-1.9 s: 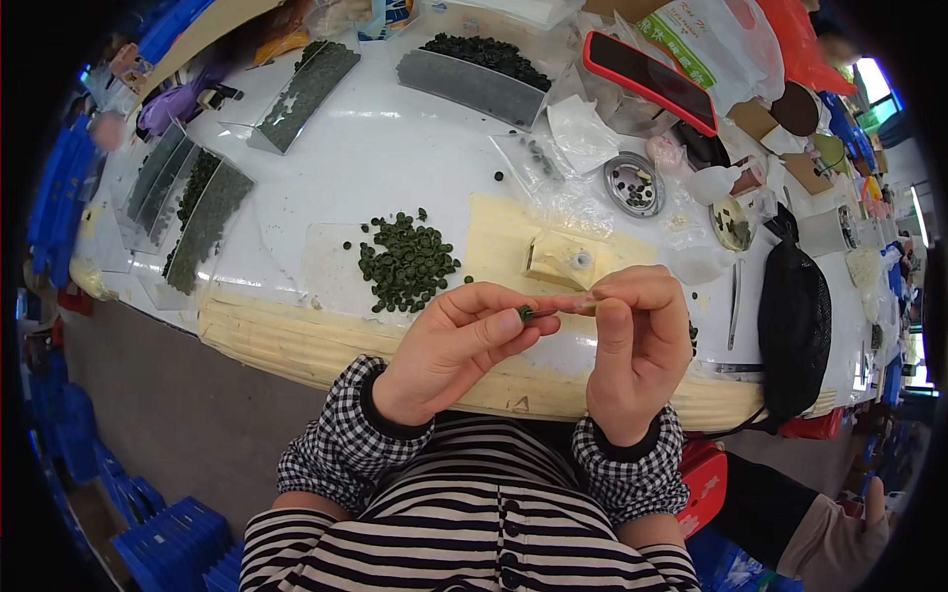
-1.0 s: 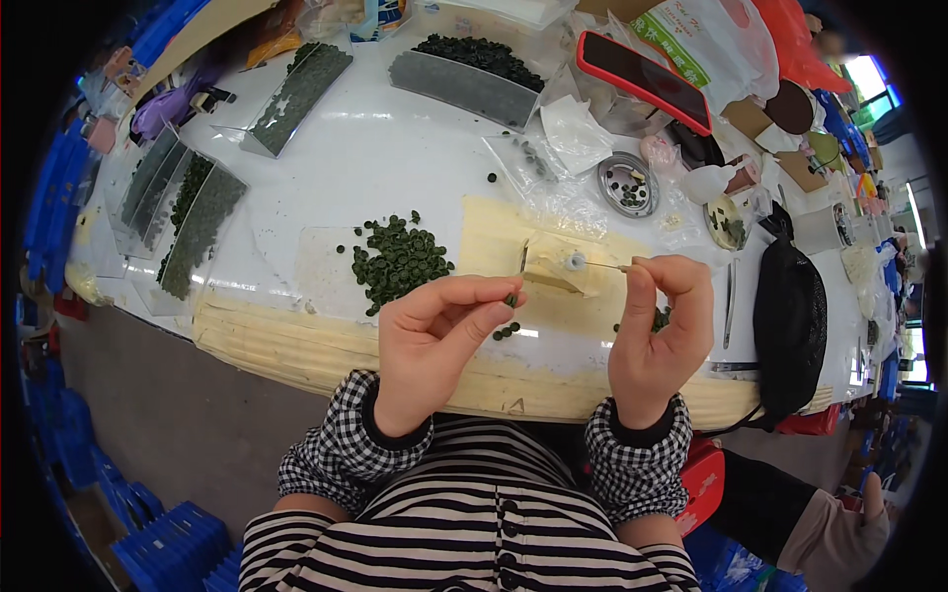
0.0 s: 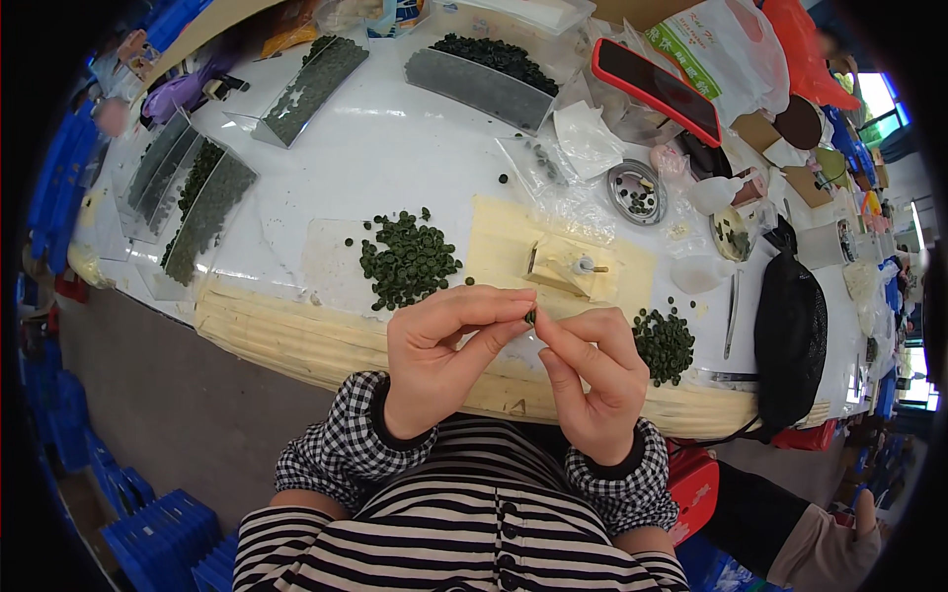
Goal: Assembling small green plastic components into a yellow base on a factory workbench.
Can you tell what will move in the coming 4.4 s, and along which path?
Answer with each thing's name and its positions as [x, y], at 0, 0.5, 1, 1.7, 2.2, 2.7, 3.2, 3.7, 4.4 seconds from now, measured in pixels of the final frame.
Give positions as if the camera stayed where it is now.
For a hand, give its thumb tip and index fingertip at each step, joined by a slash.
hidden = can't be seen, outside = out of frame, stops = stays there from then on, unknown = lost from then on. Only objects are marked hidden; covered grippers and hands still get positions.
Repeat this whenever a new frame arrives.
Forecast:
small green plastic button: [530, 317] [534, 320] [536, 322] [538, 328] [541, 329] stops
right hand: [539, 353]/[538, 311] [540, 355]/[538, 317] [538, 359]/[539, 320] [541, 363]/[539, 327] [545, 362]/[544, 326] [544, 366]/[547, 328] stops

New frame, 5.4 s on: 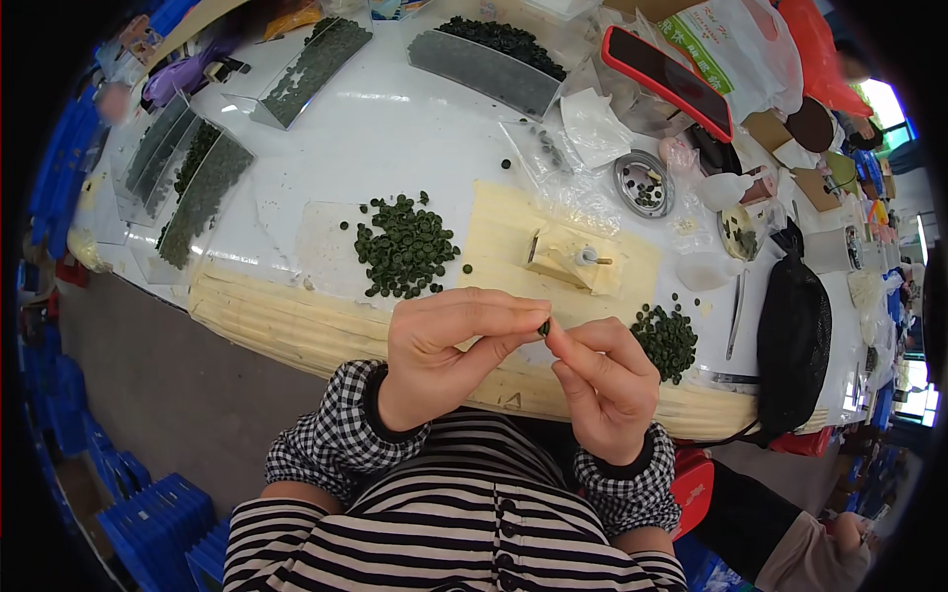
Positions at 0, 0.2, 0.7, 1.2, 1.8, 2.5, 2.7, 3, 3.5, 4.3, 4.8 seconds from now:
small green plastic button: [544, 329] [546, 323] [546, 322] [546, 321] [546, 324] [547, 323] [547, 324] [546, 325] [559, 315] [552, 324] [551, 321]
left hand: [524, 335]/[540, 313] [527, 331]/[542, 305] [524, 328]/[540, 306] [524, 329]/[542, 303] [525, 331]/[544, 305] [525, 329]/[547, 305] [530, 336]/[545, 306] [527, 335]/[541, 309] [524, 334]/[555, 299] [529, 336]/[549, 304] [526, 344]/[547, 310]

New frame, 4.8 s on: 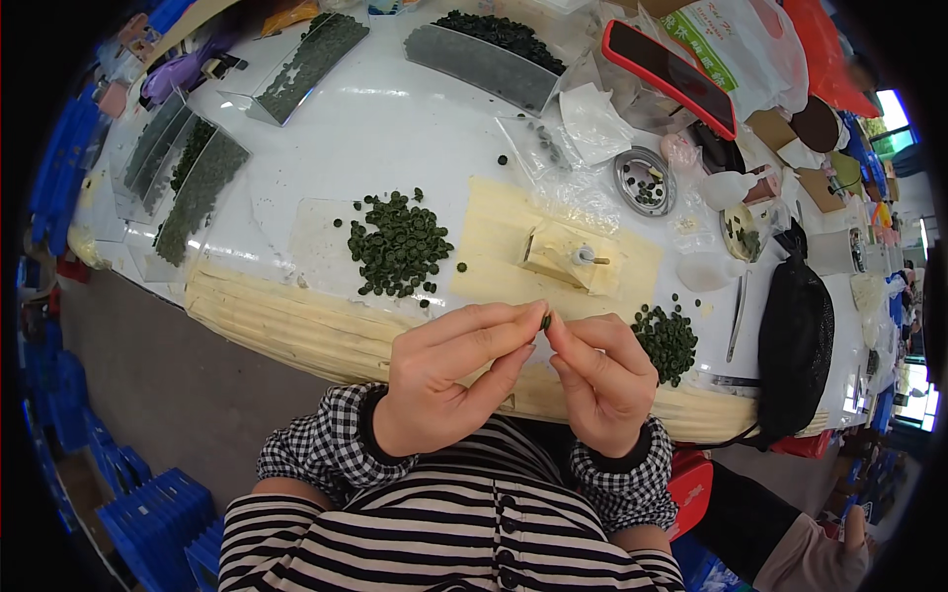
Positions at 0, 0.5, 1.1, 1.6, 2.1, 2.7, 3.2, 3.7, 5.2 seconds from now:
small green plastic button: [545, 321] [546, 326] [542, 332] [533, 334] [533, 342] [499, 321] [499, 328] [499, 328] hidden
small green plastic button: [461, 266] [461, 266] [461, 266] [461, 266] [461, 266] [461, 266] [461, 266] hidden [540, 350]
left hand: [520, 345]/[541, 310] [521, 342]/[541, 314] [522, 343]/[536, 312] [525, 344]/[531, 316] [524, 347]/[532, 325] [487, 334]/[494, 311] [480, 342]/[489, 311] [459, 278]/[466, 265] [517, 362]/[532, 332]
right hand: [546, 357]/[546, 317] [546, 359]/[550, 324] [547, 362]/[548, 327] [548, 357]/[554, 321] [556, 355]/[559, 319] [654, 334]/[660, 322] [625, 336]/[632, 327] [611, 350]/[621, 350] [546, 357]/[555, 348]

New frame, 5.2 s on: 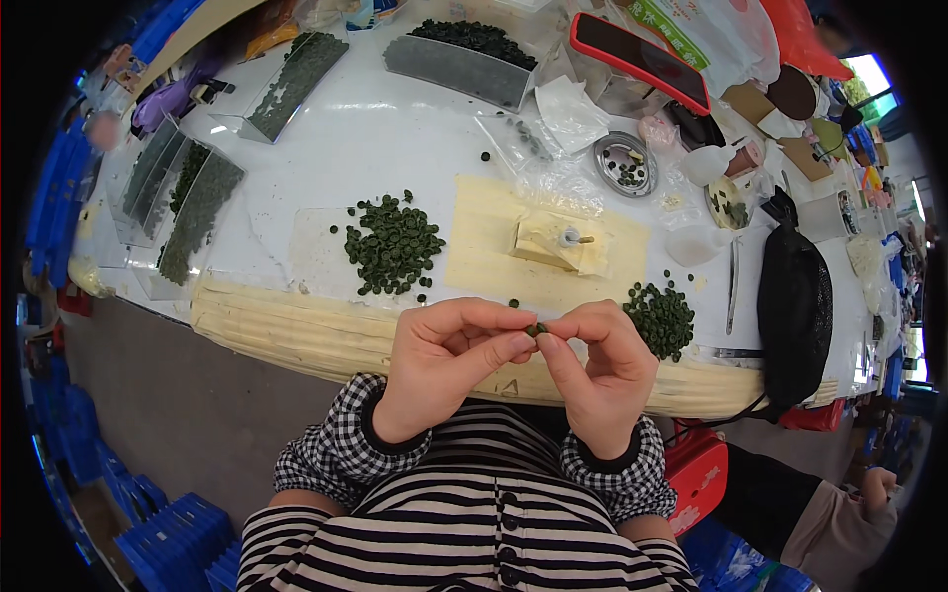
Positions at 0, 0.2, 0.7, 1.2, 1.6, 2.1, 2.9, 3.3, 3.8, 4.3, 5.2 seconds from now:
right hand: [542, 340]/[550, 329] [542, 338]/[548, 323] [549, 340]/[549, 323] [548, 344]/[545, 319] [540, 359]/[536, 323] [546, 355]/[543, 322] [545, 359]/[539, 330] [540, 359]/[537, 328] [543, 352]/[542, 319] unknown

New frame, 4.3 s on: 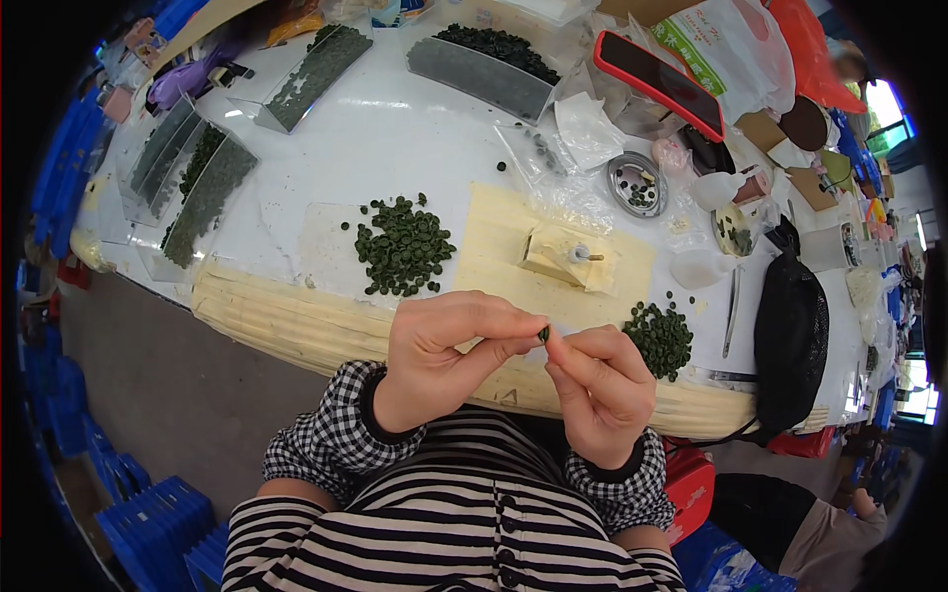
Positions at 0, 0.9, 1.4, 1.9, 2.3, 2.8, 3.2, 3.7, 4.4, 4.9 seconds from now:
small green plastic button: [544, 333] [543, 332] [527, 300] [520, 295] [526, 298] [526, 297] [517, 293] [522, 297] [525, 306] [527, 309]
thin glue applicator needle: [592, 256] [592, 256] [592, 256] [613, 278] [565, 297] [564, 295] [594, 252] [587, 259] stops
left hand: [524, 339]/[543, 318] [522, 339]/[539, 322] [508, 309]/[528, 293] [496, 296]/[527, 287] [505, 297]/[534, 288] [507, 295]/[535, 286] [503, 307]/[514, 280] [505, 310]/[518, 282] [508, 317]/[523, 290] [512, 317]/[525, 291]

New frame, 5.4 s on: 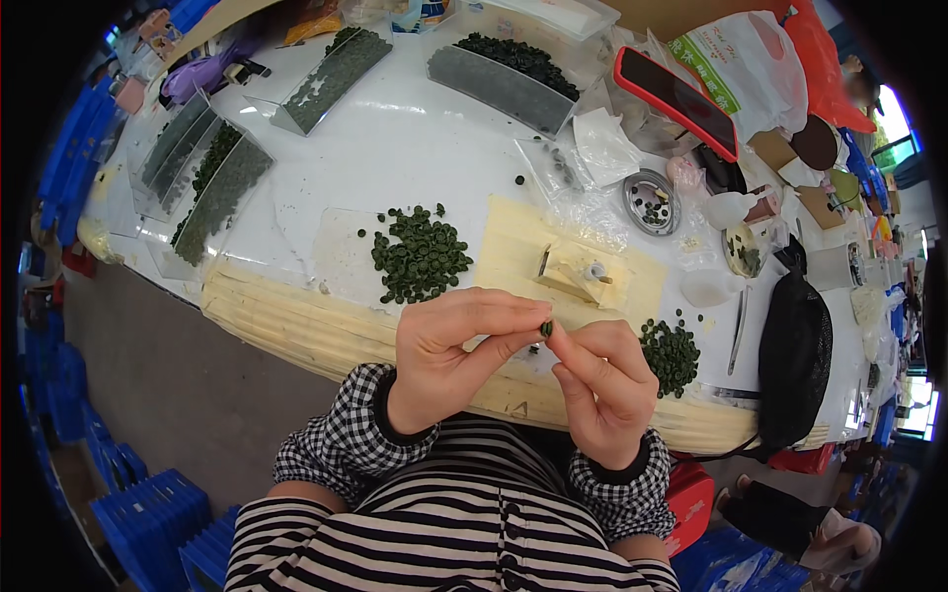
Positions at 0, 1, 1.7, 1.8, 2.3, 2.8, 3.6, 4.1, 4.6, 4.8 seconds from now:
left hand: [528, 335]/[543, 311] [530, 342]/[547, 320] [532, 341]/[549, 319] [533, 339]/[550, 315] [533, 339]/[549, 318] [515, 348]/[531, 333] [439, 325]/[440, 312] [442, 320]/[440, 309] [467, 317]/[472, 300] [470, 317]/[476, 294]
right hand: [546, 365]/[549, 329] [551, 372]/[554, 333] [552, 372]/[554, 336] [552, 371]/[554, 335] [586, 357]/[590, 322] [647, 335]/[654, 331] [610, 362]/[618, 350] [611, 363]/[618, 346] [552, 365]/[575, 360] [543, 355]/[563, 352]

